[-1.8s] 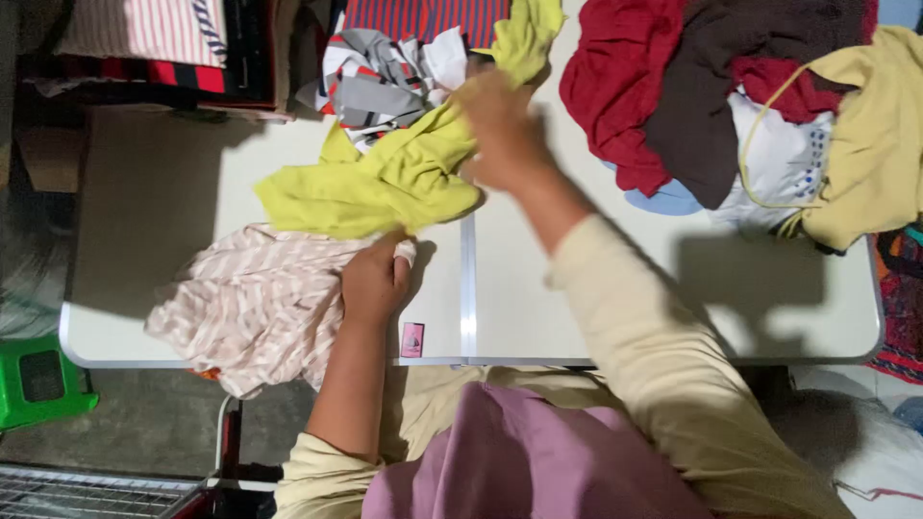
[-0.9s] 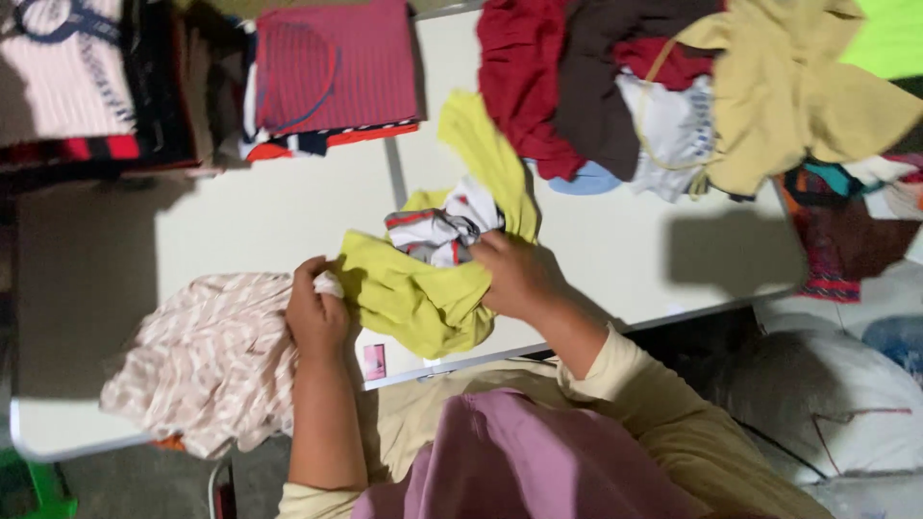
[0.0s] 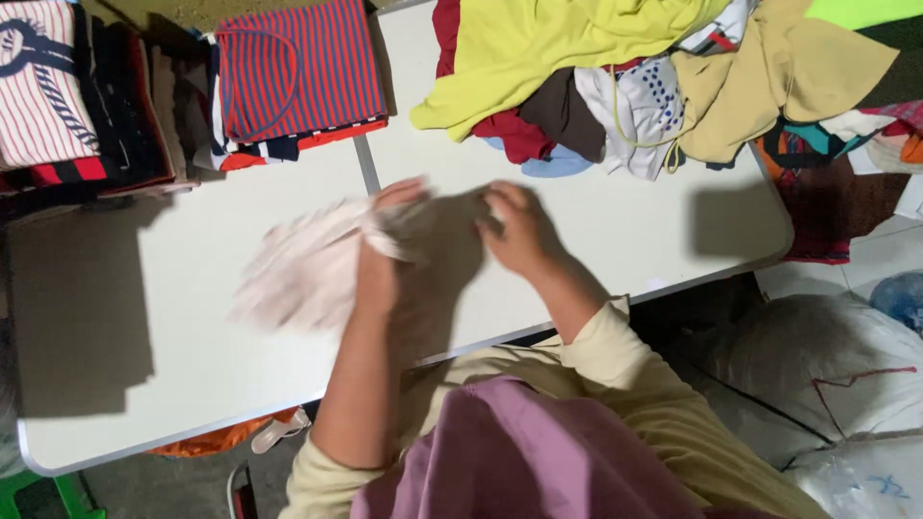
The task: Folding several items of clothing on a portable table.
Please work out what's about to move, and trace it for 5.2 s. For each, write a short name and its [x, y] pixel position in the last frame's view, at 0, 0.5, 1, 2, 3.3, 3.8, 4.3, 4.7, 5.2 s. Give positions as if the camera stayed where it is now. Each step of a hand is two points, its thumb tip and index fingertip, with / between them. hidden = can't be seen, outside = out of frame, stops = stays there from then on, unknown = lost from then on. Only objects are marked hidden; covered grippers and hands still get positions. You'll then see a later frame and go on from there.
pink and white striped shirt: [317, 262] [350, 278] [385, 269] [410, 290] [388, 289] [356, 223] [372, 235] [411, 227] [399, 229]
left hand: [393, 215]/[413, 193] [163, 264]/[187, 244] [338, 360]/[321, 365] [271, 335]/[263, 329] [197, 373]/[163, 344] [67, 278]/[38, 239] unknown
right hand: [485, 222]/[490, 196] [456, 320]/[447, 300] [492, 260]/[484, 253] [488, 141]/[497, 102] [574, 262]/[584, 239] [654, 70]/[654, 36] [707, 149]/[705, 116] [622, 237]/[639, 213] [623, 227]/[625, 232]

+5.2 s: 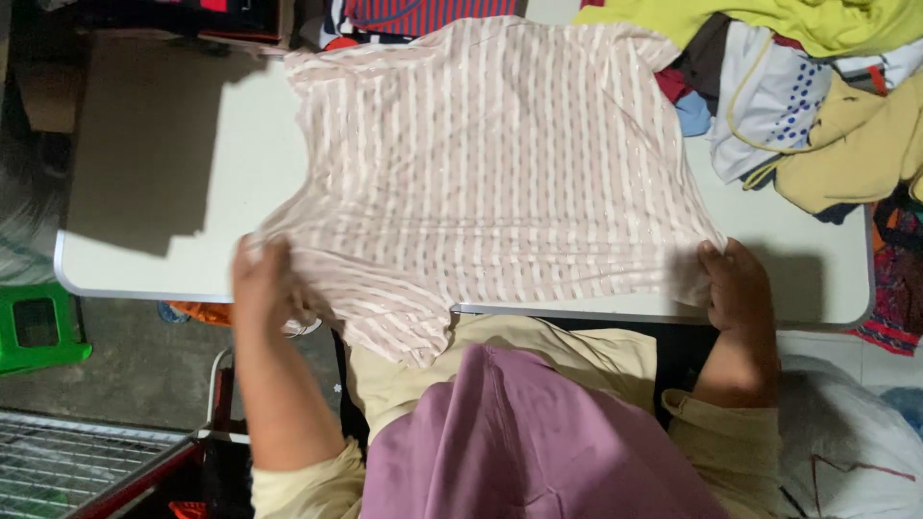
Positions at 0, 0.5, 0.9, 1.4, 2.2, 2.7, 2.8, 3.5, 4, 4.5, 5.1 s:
pink and white striped shirt: [483, 173] [460, 372] outside [471, 122] [487, 199] [486, 205] [483, 201] [470, 134] [476, 174] [452, 180] [449, 182]
left hand: [279, 243]/[256, 234] [125, 197]/[71, 148] [80, 25]/outside [221, 165]/[206, 121] [265, 314]/[261, 314] [240, 332]/[251, 303] [219, 285]/[240, 263] [270, 216]/[249, 217] [243, 265]/[225, 262] [322, 230]/[305, 209] [359, 247]/[296, 197]
right hand: [702, 249]/[700, 255] [827, 197]/[821, 171] outside [723, 148]/[732, 109] [726, 271]/[730, 275] [749, 293]/[763, 268] [759, 259]/[767, 227] [684, 199]/[705, 201] [709, 260]/[733, 253] [444, 262]/[417, 253] [461, 223]/[462, 180]

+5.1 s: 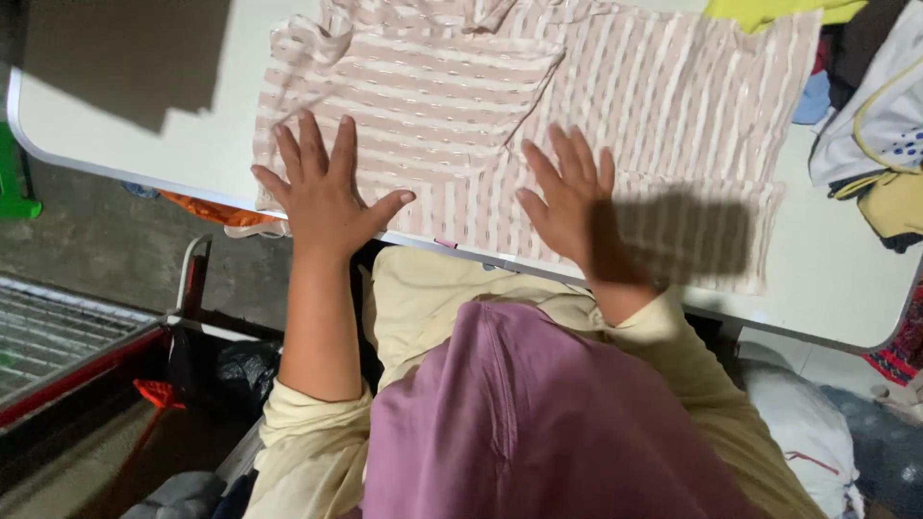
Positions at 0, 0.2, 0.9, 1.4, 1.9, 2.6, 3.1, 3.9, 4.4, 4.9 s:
pink and white striped shirt: [526, 137] [532, 136] [531, 132] [539, 155] [506, 155] [547, 154] [551, 146] [555, 152] [543, 203] [525, 197]
left hand: [410, 191]/[345, 118] [415, 206]/[343, 124] [404, 194]/[344, 127] [297, 92]/[272, 87] [254, 115]/[218, 72] [338, 180]/[307, 133] [345, 154]/[314, 112] outside [295, 160]/[286, 115] [286, 144]/[267, 148]
right hand: [525, 185]/[540, 137] [568, 201]/[589, 148] [710, 213]/[765, 187] [506, 121]/[526, 128] [515, 142]/[530, 117] [510, 236]/[521, 184] [754, 222]/[788, 212] [825, 91]/[845, 79] [831, 285]/[842, 237] [758, 243]/[752, 230]

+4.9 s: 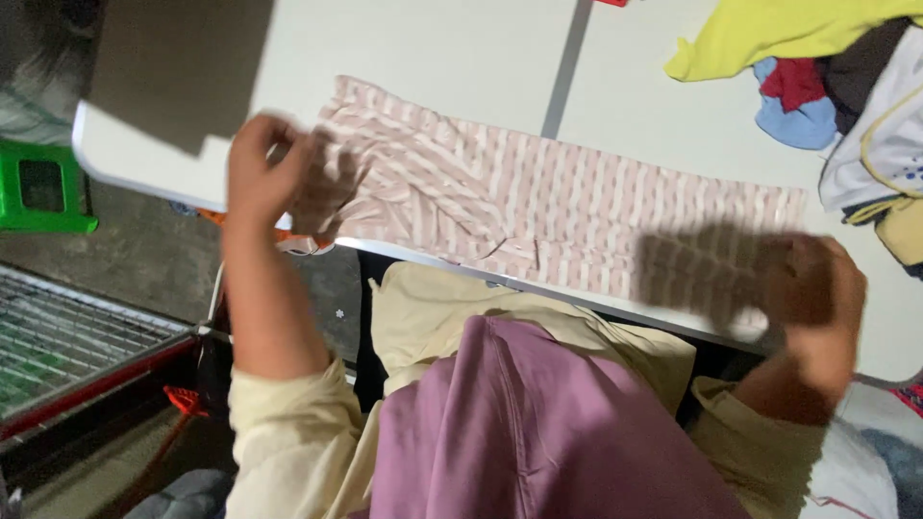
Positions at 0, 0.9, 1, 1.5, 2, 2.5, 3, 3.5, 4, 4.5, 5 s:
pink and white striped shirt: [541, 209] [549, 185] [546, 186] [551, 182] [548, 186] [541, 188] [536, 189] [542, 190] [542, 188] [582, 194] [576, 192]
left hand: [315, 145]/[297, 148] [341, 47]/[320, 39] [346, 54]/[318, 35] [301, 103]/[346, 130] [362, 173]/[343, 131] [356, 121]/[322, 91] [362, 117]/[320, 56] [405, 108]/[373, 69] [461, 144]/[413, 80] [576, 201]/[552, 131] [614, 240]/[620, 181]
right hand: [776, 271]/[770, 258] [708, 215]/[743, 190] [708, 215]/[739, 189] [491, 212]/[487, 211] [536, 135]/[537, 117] [550, 167]/[559, 143] [543, 173]/[538, 135] [520, 189]/[537, 141] [598, 218]/[636, 172] [766, 256]/[794, 258] [778, 251]/[789, 206]

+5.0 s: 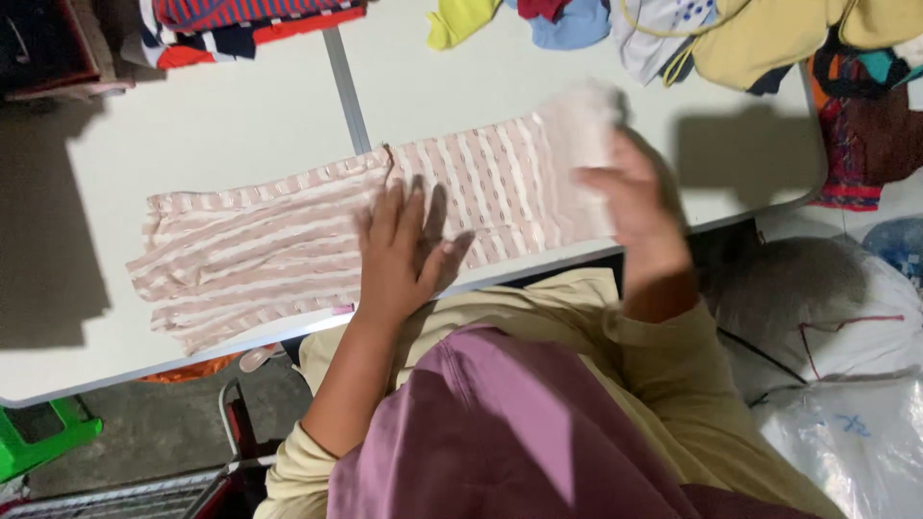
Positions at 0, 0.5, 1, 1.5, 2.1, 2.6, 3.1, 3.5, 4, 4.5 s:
pink and white striped shirt: [382, 223] [350, 237] [438, 209] [458, 200] [472, 197] [458, 200] [434, 199] [438, 195] [462, 204] [439, 206]
left hand: [444, 242]/[416, 192] [456, 252]/[453, 218] [416, 262]/[405, 226] [382, 223]/[379, 194] [455, 221]/[435, 172] [384, 227]/[452, 233] [252, 225]/[306, 186] [393, 271]/[375, 257] [407, 264]/[358, 241] [366, 238]/[364, 214]
right hand: [584, 174]/[579, 126] [515, 192]/[543, 182] [525, 189]/[502, 161] [439, 231]/[436, 159] [509, 190]/[515, 146] [519, 192]/[537, 170] [548, 243]/[516, 250] [464, 223]/[460, 184] [535, 234]/[568, 229] [518, 206]/[494, 159]

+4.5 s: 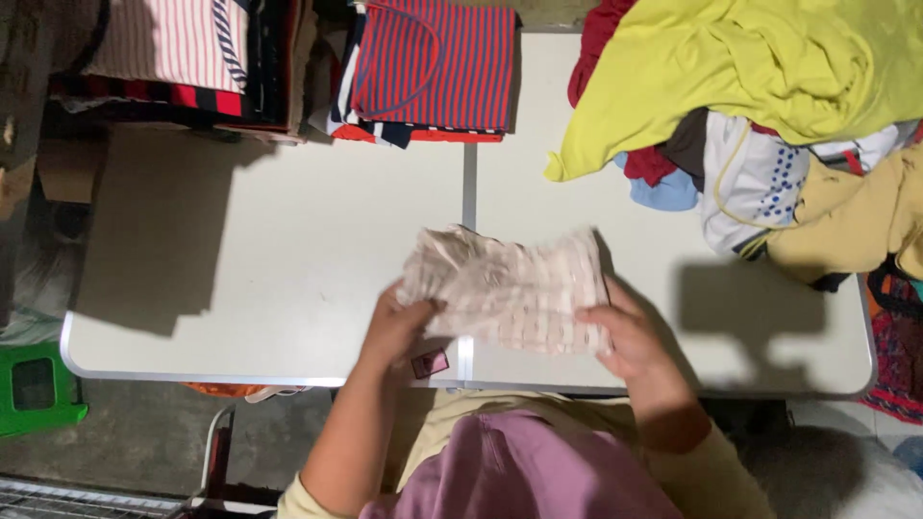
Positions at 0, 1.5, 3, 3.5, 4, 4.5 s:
pink and white striped shirt: [505, 291] [416, 48] [416, 48] [416, 48] hidden hidden
lime yellow shirt: [736, 69] [738, 67] [413, 264] [459, 177] [485, 167] [494, 197]
left hand: [432, 302]/[434, 280] [514, 308]/[499, 266] [240, 287]/[224, 285] [181, 190]/[157, 166] [202, 325]/[227, 280] [304, 290]/[271, 276]
right hand: [582, 312]/[565, 264] [535, 184]/[544, 156] [520, 291]/[527, 274] [761, 124]/[745, 122] [721, 214]/[732, 197] [613, 284]/[637, 263]

